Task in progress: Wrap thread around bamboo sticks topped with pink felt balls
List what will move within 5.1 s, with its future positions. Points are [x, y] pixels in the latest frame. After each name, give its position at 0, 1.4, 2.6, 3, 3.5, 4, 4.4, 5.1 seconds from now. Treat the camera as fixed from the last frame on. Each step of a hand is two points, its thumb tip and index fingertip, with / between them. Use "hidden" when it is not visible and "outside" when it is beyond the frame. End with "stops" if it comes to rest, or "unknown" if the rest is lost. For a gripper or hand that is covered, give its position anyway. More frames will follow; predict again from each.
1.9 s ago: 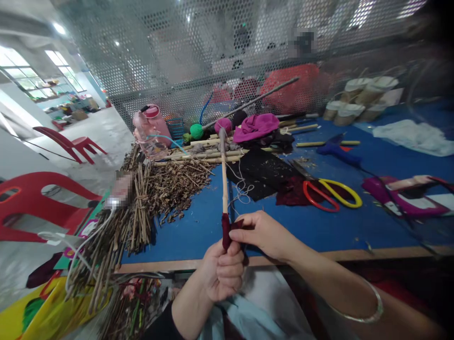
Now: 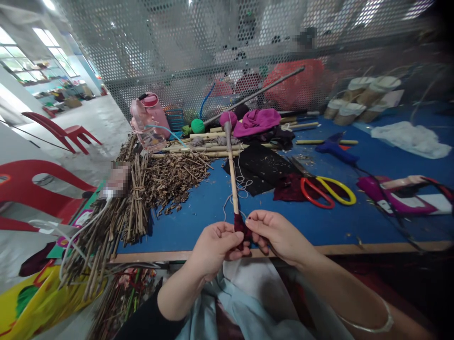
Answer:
dark red fabric piece: [241, 231] [233, 231] [234, 224] [235, 226] [231, 229] [234, 227] [234, 225] [230, 227]
left hand: [247, 232]/[245, 236] [231, 225]/[236, 232] [244, 227]/[240, 222] [239, 222]/[240, 214] [236, 221]/[235, 207] [235, 221]/[229, 204] [235, 224]/[225, 204] [230, 228]/[215, 200]
right hand: [244, 219]/[250, 228] [287, 197]/[285, 194] [243, 219]/[245, 235] [248, 211]/[246, 226] [234, 222]/[237, 227] [238, 222]/[237, 228] [232, 215]/[236, 222] [230, 227]/[224, 226]

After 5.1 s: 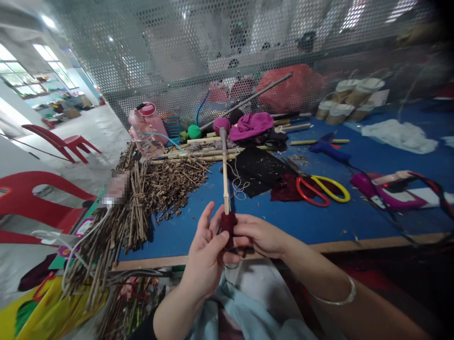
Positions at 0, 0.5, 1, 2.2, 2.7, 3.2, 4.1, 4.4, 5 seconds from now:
bamboo stick with pink felt ball: [225, 175] [226, 176] [226, 173] [231, 175] [236, 174] [242, 173] [239, 173] [243, 172] [250, 175]
dark red fabric piece: [228, 230] [231, 231] [246, 233] [260, 236] [271, 233] [277, 228] [282, 233] [277, 239] [278, 235]
left hand: [228, 230]/[213, 203] [236, 205]/[237, 219] [239, 205]/[244, 218] [253, 219]/[256, 224] [258, 214]/[261, 216] [269, 210]/[272, 213] [273, 221]/[273, 220] [279, 223]/[273, 226] [275, 212]/[271, 217]
right hand: [229, 229]/[223, 228] [233, 232]/[243, 243] [254, 226]/[264, 237] [263, 223]/[261, 233] [287, 219]/[281, 225] [280, 245]/[276, 235] [289, 225]/[288, 231] [280, 241]/[269, 231] [280, 242]/[270, 234]

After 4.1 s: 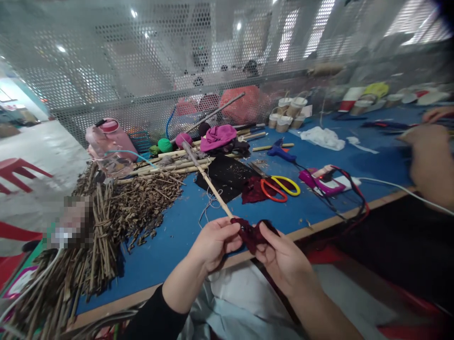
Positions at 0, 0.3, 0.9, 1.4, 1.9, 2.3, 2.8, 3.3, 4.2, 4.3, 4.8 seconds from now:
bamboo stick with pink felt ball: [209, 183] [213, 183] [219, 185] [208, 188] [196, 190] [197, 185] [198, 186] [197, 188] [190, 195] [192, 192] [193, 188]
dark red fabric piece: [252, 234] [248, 241] [249, 237] [246, 242] [227, 251] [222, 246] [222, 246] [215, 245] [206, 255] stops
left hand: [243, 225]/[244, 224] [249, 225]/[244, 229] [244, 216]/[242, 221] [236, 217]/[231, 214] [228, 225]/[216, 225] [226, 216]/[211, 221] [225, 219]/[215, 219] [212, 243]/[215, 249] [206, 243]/[206, 249] [209, 243]/[206, 243] [206, 242]/[204, 237]
right hand: [256, 226]/[257, 231] [251, 242]/[241, 235] [251, 243]/[243, 238] [253, 243]/[245, 241] [229, 250]/[235, 248] [218, 246]/[228, 241] [217, 246]/[226, 240] [212, 247]/[220, 238] [211, 239]/[218, 227] [207, 240]/[215, 226] [264, 163]/[262, 163]

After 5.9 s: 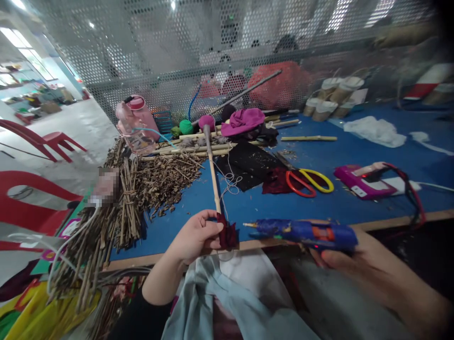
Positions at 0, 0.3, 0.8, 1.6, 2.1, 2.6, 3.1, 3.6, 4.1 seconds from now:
blue hot glue gun: [300, 188] [278, 242] [282, 238] [327, 124] [314, 147] stops
left hand: [223, 224]/[221, 219] [224, 223]/[221, 220] [224, 224]/[221, 219] [225, 222]/[222, 219] [223, 223]/[221, 218] [222, 224]/[220, 218] [224, 223]/[223, 216] [231, 218]/[228, 218] [240, 217]/[234, 220]

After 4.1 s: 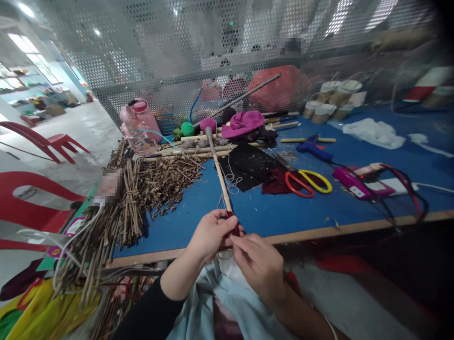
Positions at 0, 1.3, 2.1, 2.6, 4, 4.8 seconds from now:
dark red fabric piece: [233, 229] [218, 226] [236, 231] [237, 229] [220, 230] [219, 230]
left hand: [240, 215]/[234, 218] [215, 217]/[226, 225] [215, 219]/[211, 226] [229, 218]/[226, 216] [216, 213]/[223, 218] [223, 203]/[225, 202]
right hand: [238, 244]/[230, 240] [231, 202]/[224, 210] [252, 203]/[255, 218] [238, 241]/[239, 237] [223, 253]/[218, 246] [251, 215]/[257, 222]

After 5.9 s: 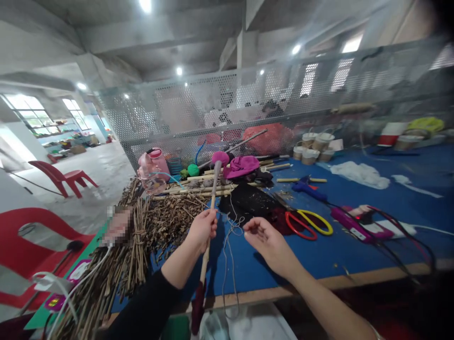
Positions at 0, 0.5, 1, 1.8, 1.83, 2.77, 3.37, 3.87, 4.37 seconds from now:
bamboo stick with pink felt ball: [212, 210] [221, 221] [216, 231] [221, 231] [222, 233] [226, 230] [209, 211] [205, 186] [195, 189]
dark red fabric piece: [198, 307] hidden hidden hidden hidden hidden outside [216, 322] hidden
thin grey thread: [233, 227] [230, 263] [243, 254] [239, 250] [239, 249] [246, 244] [235, 255] hidden hidden
left hand: [218, 209]/[219, 212] [218, 252]/[224, 249] [215, 262]/[215, 249] [219, 256]/[223, 254] [220, 254]/[223, 253] [231, 229]/[233, 237] [218, 211]/[217, 211] [207, 158]/[214, 165] [185, 155]/[200, 175]
right hand: [244, 233]/[245, 229] [234, 222]/[220, 211] [263, 254]/[253, 263] [224, 194]/[223, 204] [222, 196]/[222, 205] [234, 197]/[232, 204] [220, 252]/[211, 235] unknown

